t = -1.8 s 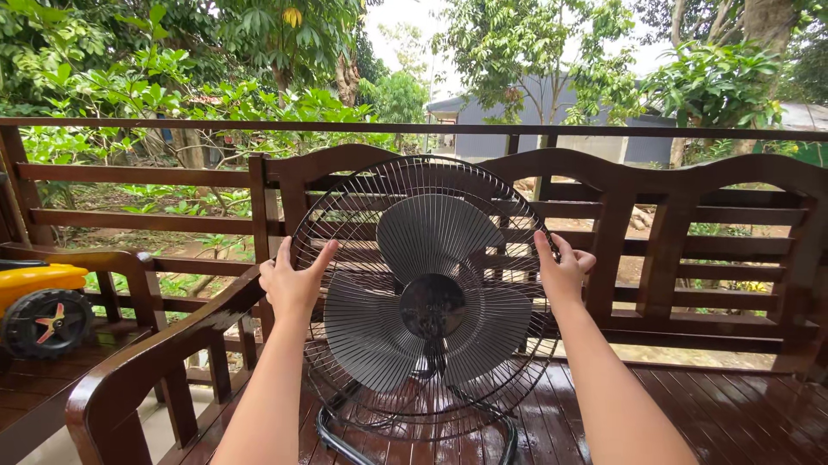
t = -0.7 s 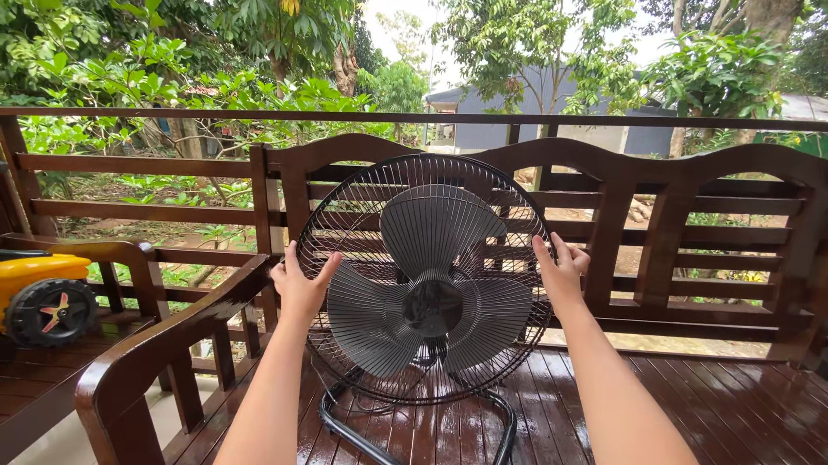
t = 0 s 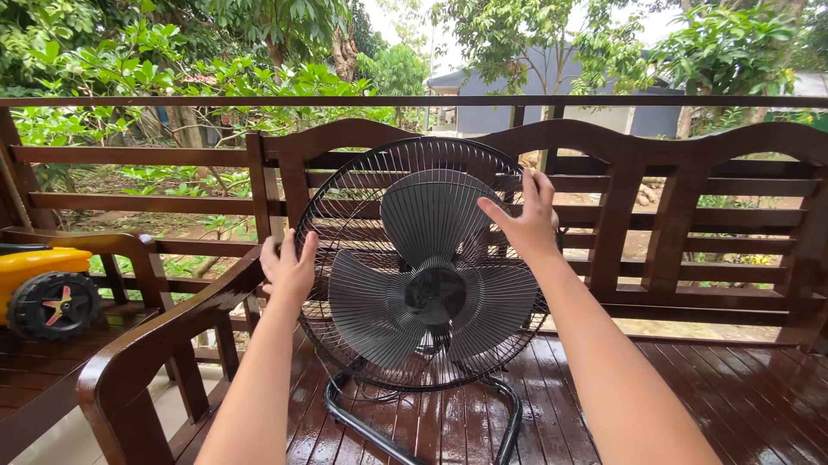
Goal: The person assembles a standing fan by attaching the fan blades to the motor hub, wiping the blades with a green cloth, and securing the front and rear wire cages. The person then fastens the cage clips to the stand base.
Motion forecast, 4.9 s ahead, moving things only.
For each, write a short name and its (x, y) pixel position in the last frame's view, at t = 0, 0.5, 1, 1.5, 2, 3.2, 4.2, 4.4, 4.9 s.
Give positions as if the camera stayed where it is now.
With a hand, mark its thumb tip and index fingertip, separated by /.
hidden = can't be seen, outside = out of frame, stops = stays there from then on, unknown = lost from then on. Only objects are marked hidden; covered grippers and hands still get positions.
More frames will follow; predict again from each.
black wire fan cage with round center cap: (435, 293) (434, 296) (440, 292) (435, 297) (422, 299) (412, 288) (412, 294) (420, 294) (436, 286)
left hand: (313, 237)/(290, 232) (376, 204)/(327, 175) (380, 212)/(323, 179) (374, 214)/(319, 180) (485, 203)/(471, 142) (533, 184)/(532, 179) (544, 195)/(536, 185) (540, 181)/(535, 174) (368, 187)/(353, 164)
right hand: (481, 205)/(527, 170) (445, 201)/(485, 144) (512, 173)/(527, 154) (566, 223)/(558, 217) (561, 223)/(559, 214) (557, 229)/(553, 216) (557, 232)/(553, 230) (561, 224)/(556, 216) (383, 175)/(385, 147)

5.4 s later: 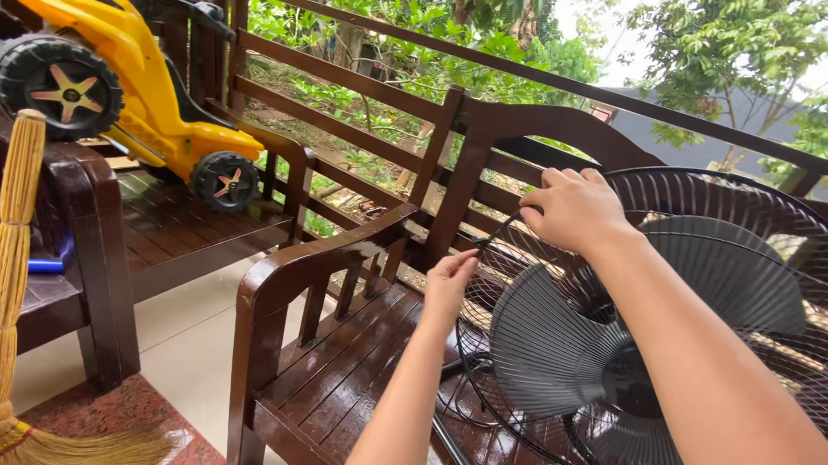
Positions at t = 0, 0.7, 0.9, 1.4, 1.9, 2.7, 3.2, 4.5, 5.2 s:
left hand: (475, 260)/(477, 251) (482, 264)/(477, 246) (484, 264)/(475, 246) (485, 263)/(475, 243) (481, 268)/(479, 236) (483, 267)/(480, 264) (480, 267)/(478, 268) (477, 262)/(478, 258) (476, 262)/(477, 257)
right hand: (525, 213)/(525, 207) (498, 235)/(502, 230) (495, 234)/(499, 233) (495, 243)/(499, 236) (496, 240)/(503, 238) (487, 249)/(487, 243) (493, 245)/(488, 249) (475, 245)/(475, 240) (474, 256)/(484, 253)

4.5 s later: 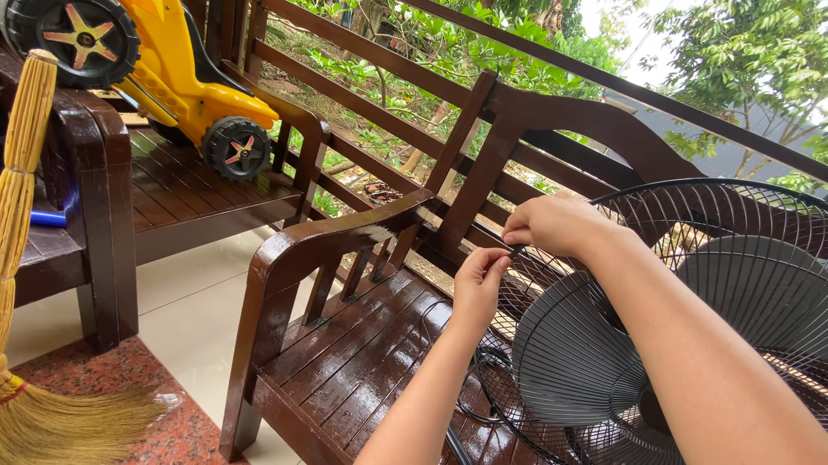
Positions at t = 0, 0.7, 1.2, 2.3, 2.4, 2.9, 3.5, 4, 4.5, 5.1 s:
left hand: (508, 260)/(509, 256) (507, 260)/(509, 255) (504, 257)/(506, 257) (505, 257)/(507, 245) (506, 257)/(509, 245) (513, 265)/(512, 243) (514, 266)/(505, 238) (514, 262)/(506, 236) (506, 240)/(515, 256) (514, 245)/(510, 264)
right hand: (511, 242)/(510, 237) (509, 254)/(518, 252) (522, 246)/(504, 242) (519, 238)/(531, 232) (519, 237)/(533, 231) (522, 238)/(537, 230) (532, 263)/(531, 233) (527, 264)/(531, 244) (524, 259)/(533, 242) (530, 263)/(538, 247)

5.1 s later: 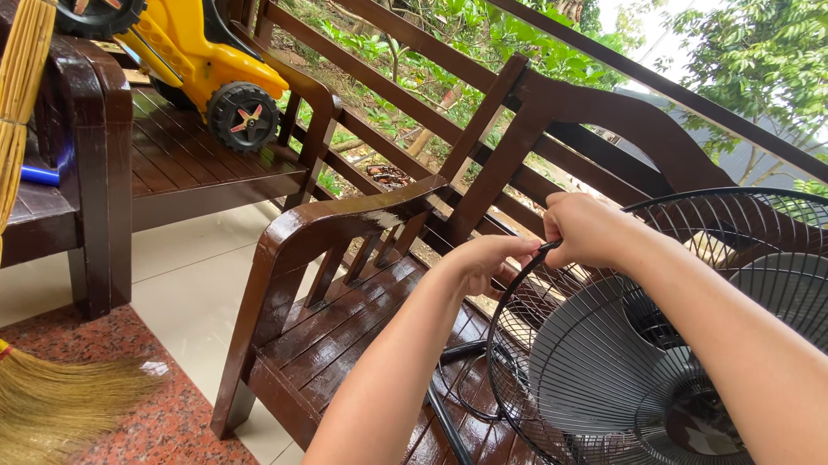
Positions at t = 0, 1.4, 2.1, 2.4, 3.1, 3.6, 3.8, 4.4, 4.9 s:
left hand: (540, 243)/(533, 263) (541, 247)/(541, 260) (539, 246)/(536, 257) (540, 243)/(533, 257) (541, 245)/(533, 232) (509, 370)/(503, 336) (482, 393)/(477, 369) (495, 404)/(487, 390) (497, 404)/(490, 394)
right hand: (557, 264)/(567, 247) (581, 254)/(570, 238) (577, 248)/(574, 232) (577, 248)/(575, 232) (576, 227)/(555, 216) (584, 407)/(567, 373) (536, 456)/(527, 433) (508, 418)/(499, 409) (512, 425)/(504, 411)

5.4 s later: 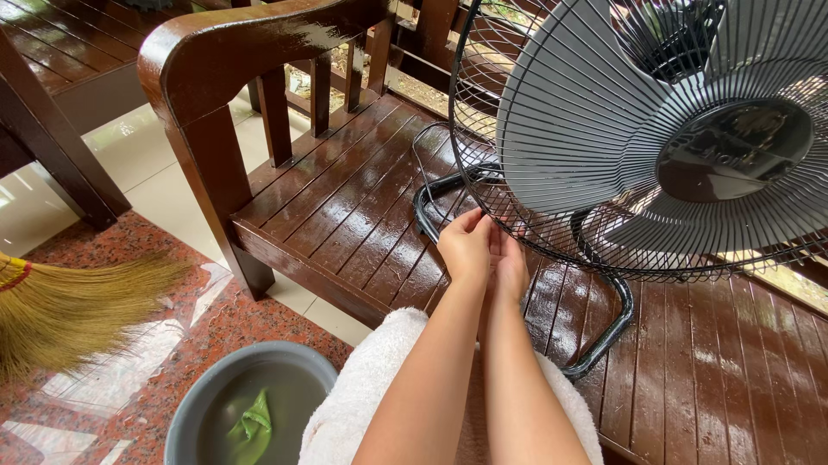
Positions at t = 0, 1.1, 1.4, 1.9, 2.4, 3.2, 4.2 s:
black wire fan cage with round center cap: (734, 150) (713, 146) (713, 146) (713, 146) (681, 141) (626, 130) (664, 147)
left hand: (487, 216)/(481, 209) (475, 208)/(488, 213) (530, 252)/(548, 259) (661, 293)/(661, 287) (696, 281)/(690, 270) (686, 271)/(615, 263) (577, 242)/(530, 269)
right hand: (511, 231)/(503, 222) (506, 241)/(504, 236) (603, 282)/(612, 276) (696, 292)/(687, 279) (745, 285)/(710, 275) (735, 278)/(715, 276) outside/(812, 281)

